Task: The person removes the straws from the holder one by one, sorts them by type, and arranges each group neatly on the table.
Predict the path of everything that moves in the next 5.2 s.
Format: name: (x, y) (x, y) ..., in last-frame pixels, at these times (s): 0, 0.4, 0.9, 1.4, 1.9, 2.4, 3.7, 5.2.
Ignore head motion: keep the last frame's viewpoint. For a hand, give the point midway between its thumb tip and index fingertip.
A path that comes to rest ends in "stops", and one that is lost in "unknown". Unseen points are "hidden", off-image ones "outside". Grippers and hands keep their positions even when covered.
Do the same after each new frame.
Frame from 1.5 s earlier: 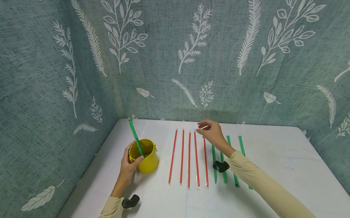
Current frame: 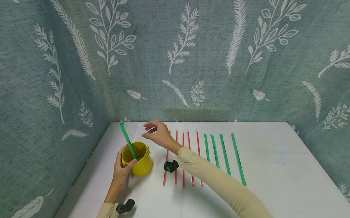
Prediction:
green wrapped straw: (130, 144) (130, 144) (129, 144) (136, 137) (143, 122) (169, 119) (219, 126) (238, 140)
right hand: (139, 130) (129, 134) (123, 138) (128, 130) (137, 111) (161, 108) (213, 114) (231, 124)

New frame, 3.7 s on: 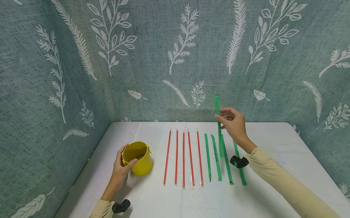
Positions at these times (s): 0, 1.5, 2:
green wrapped straw: (219, 126) (238, 139) (243, 147)
right hand: (213, 113) (231, 124) (235, 131)

